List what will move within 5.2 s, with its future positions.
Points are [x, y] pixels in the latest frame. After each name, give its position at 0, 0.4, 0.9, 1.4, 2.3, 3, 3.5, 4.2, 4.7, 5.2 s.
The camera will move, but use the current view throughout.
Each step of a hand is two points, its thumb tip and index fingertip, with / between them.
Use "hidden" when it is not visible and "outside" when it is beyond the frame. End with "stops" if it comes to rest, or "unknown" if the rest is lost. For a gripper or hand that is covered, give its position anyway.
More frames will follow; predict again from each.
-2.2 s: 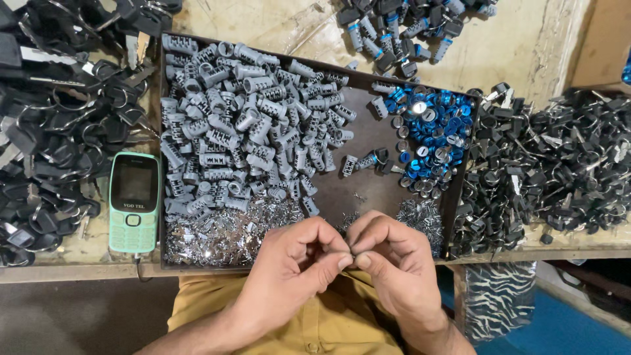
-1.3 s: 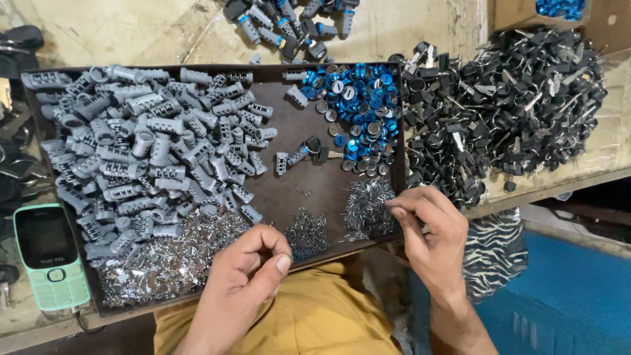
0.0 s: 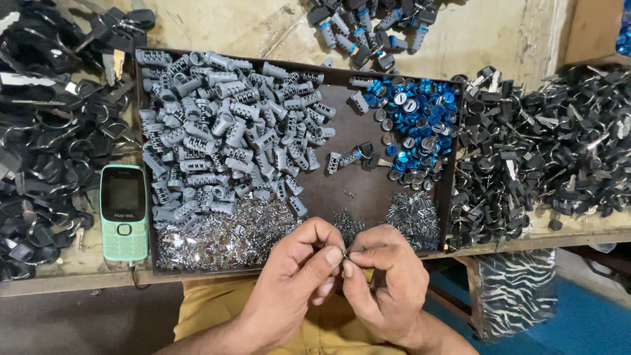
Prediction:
grey lock cylinder: [333, 162] [333, 162] [333, 162] [332, 162] [332, 252] [317, 253] [312, 259] [330, 259] [332, 257] [320, 249]
blue lock cap: hidden hidden hidden hidden hidden hidden hidden [344, 258] [344, 255] [331, 249]
small metal lock shutter: [345, 257] [337, 254] [334, 249] [307, 234] [319, 248] hidden hidden hidden hidden hidden
left hand: [335, 249]/[336, 256] [328, 253]/[329, 256] [327, 249]/[324, 253] [303, 231]/[299, 238] [317, 254]/[308, 255] [309, 255]/[313, 247] [312, 250]/[306, 248] [335, 267]/[329, 259] [331, 263]/[328, 261] [334, 250]/[340, 229]
right hand: [347, 259]/[359, 255] [339, 255]/[350, 252] [337, 254]/[346, 247] [338, 164]/[343, 143] [343, 247]/[326, 233] [331, 253]/[329, 236] [376, 209]/[387, 186] [350, 269]/[348, 246] [348, 267]/[345, 247] [320, 263]/[333, 235]

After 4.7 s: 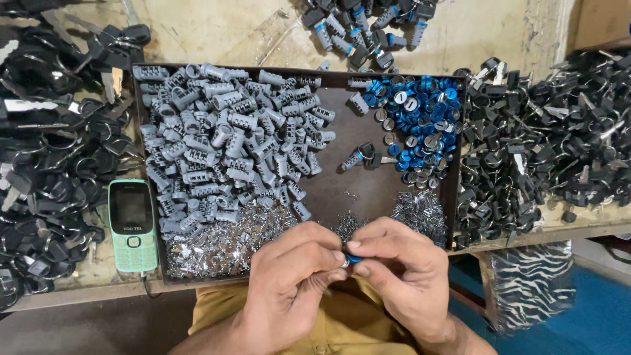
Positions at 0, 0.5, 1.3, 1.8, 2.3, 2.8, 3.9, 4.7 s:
grey lock cylinder: [341, 260] [329, 253] [310, 241] [305, 254] [299, 268] [293, 281] [302, 275] hidden
black keys with blue-capped lock cylinder: [363, 154] [363, 154] [341, 263] [350, 281] [339, 282] [335, 275] [333, 283] hidden
blue lock cap: [353, 258] [340, 253] [317, 244] [328, 281] [334, 297] [307, 278] [314, 280] hidden
left hand: [339, 267]/[336, 265] [343, 253]/[348, 232] [315, 245]/[317, 232] [319, 283]/[327, 270] [325, 301]/[329, 285] [300, 279]/[298, 268] [312, 287]/[312, 271] [282, 288]/[278, 255]
right hand: [357, 269]/[354, 251] [329, 267]/[340, 240] [364, 261]/[356, 247] [345, 283]/[347, 258] [345, 270]/[318, 245] [342, 271]/[323, 244] [341, 290]/[330, 260] [408, 161]/[453, 77]

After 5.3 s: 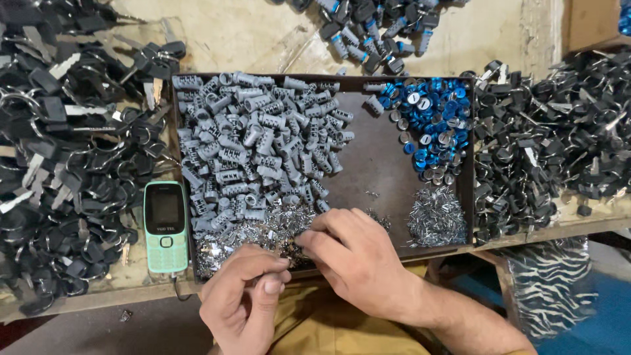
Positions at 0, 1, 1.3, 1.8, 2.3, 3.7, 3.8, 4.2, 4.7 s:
small metal lock shutter: hidden [309, 241] [322, 241] [313, 248] [337, 278] [359, 256] stops
left hand: [276, 271]/[279, 265] [260, 264]/[262, 255] [304, 270]/[297, 257] [304, 260]/[296, 250] [331, 285]/[328, 276] [351, 257]/[345, 261] stops
right hand: [314, 256]/[300, 239] [326, 240]/[315, 233] [333, 243]/[327, 235] [330, 250]/[325, 232] [339, 285]/[345, 270] [371, 257]/[368, 254] stops

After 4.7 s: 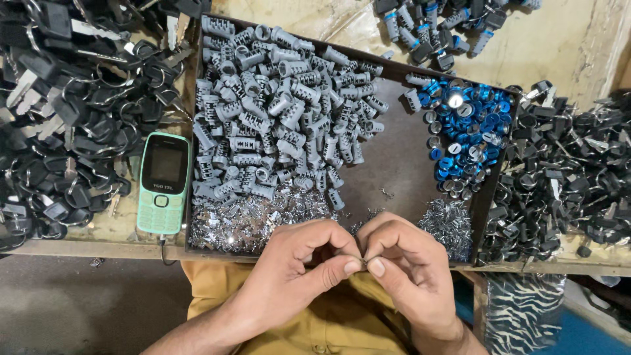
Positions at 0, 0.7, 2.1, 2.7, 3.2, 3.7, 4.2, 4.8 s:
grey lock cylinder: [335, 199] [335, 199] [335, 199] [335, 199] [335, 199] [335, 199] [335, 198] [369, 247]
small metal lock shutter: [364, 263] [358, 259] [352, 269] [375, 260] [371, 258] [371, 255] [366, 252] [360, 248]
left hand: [357, 264]/[347, 261] [351, 260]/[342, 262] [344, 273]/[340, 269] [368, 257]/[365, 261] [363, 256]/[361, 260] [364, 257]/[361, 258] [322, 237]/[317, 240] [354, 249]/[347, 253]
right hand: [375, 265]/[372, 262] [366, 265]/[367, 257] [486, 225]/[479, 231] [382, 267]/[391, 258] [373, 262]/[385, 257] [371, 261]/[385, 254] [341, 186]/[352, 175] [378, 249]/[380, 229]

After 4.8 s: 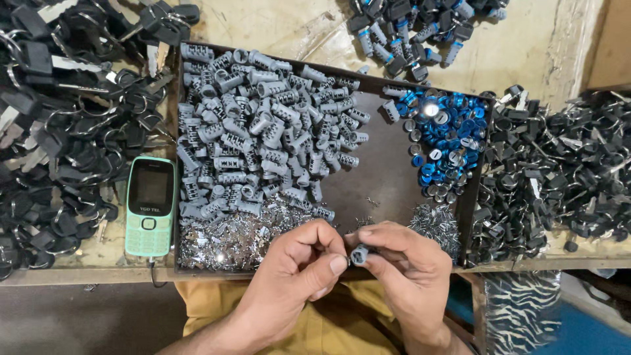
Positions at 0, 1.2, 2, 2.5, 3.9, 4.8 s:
grey lock cylinder: [359, 256] hidden [350, 260] hidden [334, 257] [373, 159]
blue lock cap: hidden hidden [357, 253] hidden [341, 259] [384, 156]
pair of black-headed keys: hidden hidden hidden hidden [380, 265] [398, 149]
left hand: [342, 260]/[335, 265] [331, 267]/[330, 259] [350, 268]/[346, 262] [342, 274]/[349, 260] [345, 259]/[347, 244] [292, 252]/[290, 243]
right hand: [367, 258]/[367, 238] [341, 265]/[357, 241] [366, 262]/[364, 241] [348, 275]/[359, 259] [378, 271]/[391, 260] [399, 173]/[401, 157]

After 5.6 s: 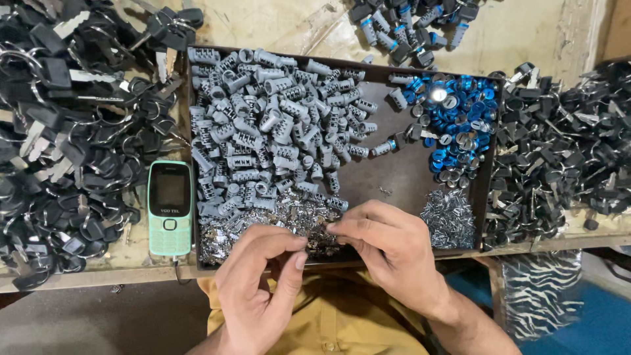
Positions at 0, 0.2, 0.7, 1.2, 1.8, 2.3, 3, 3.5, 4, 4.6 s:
small metal lock shutter: hidden [324, 247] [347, 285] hidden hidden hidden hidden hidden hidden [387, 260]
left hand: [302, 255]/[297, 244] [309, 254]/[306, 243] [340, 292]/[339, 288] [335, 270]/[329, 266] [333, 265]/[327, 264] [332, 263]/[325, 263] [331, 265]/[324, 262] [332, 262]/[325, 262] [341, 266]/[335, 264] [379, 257]/[375, 260]
right hand: [347, 234]/[333, 223] [344, 238]/[339, 228] [354, 302]/[352, 293] [388, 220]/[395, 200] [416, 201]/[413, 188] [410, 209]/[403, 195] [419, 194]/[416, 181] [426, 193]/[430, 185] [428, 183]/[433, 176] [396, 261]/[397, 259]

